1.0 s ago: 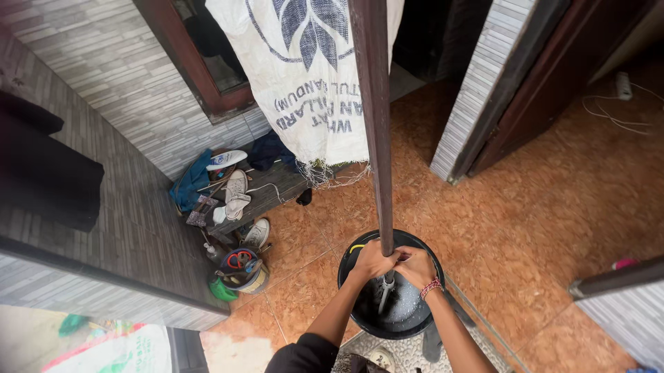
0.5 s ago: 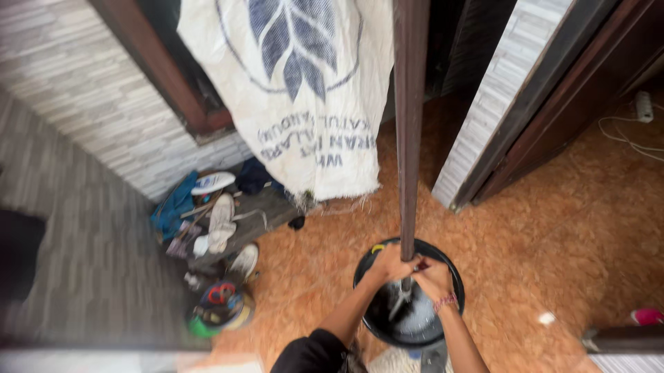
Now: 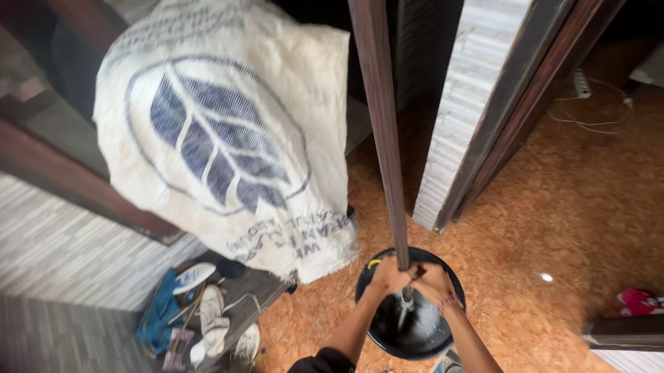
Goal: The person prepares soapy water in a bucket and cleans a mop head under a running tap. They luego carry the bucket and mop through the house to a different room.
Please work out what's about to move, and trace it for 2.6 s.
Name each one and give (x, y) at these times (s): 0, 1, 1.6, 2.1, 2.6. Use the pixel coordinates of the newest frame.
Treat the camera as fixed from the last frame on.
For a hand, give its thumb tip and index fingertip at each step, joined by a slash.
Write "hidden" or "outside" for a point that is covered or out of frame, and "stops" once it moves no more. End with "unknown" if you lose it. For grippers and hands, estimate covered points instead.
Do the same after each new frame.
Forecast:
black plastic bucket: (411, 304) (383, 124) (361, 91) (339, 70) (322, 53)
mop with long brown handle: (392, 186) (363, 43) (325, 30) (297, 29) (255, 29)
left hand: (415, 268)/(409, 268) (388, 93)/(381, 99) (358, 63)/(352, 70) (333, 52)/(330, 56) (296, 32)/(299, 37)
right hand: (406, 278)/(410, 274) (383, 116)/(380, 114) (358, 83)/(358, 83) (339, 66)/(336, 69) (312, 53)/(311, 52)

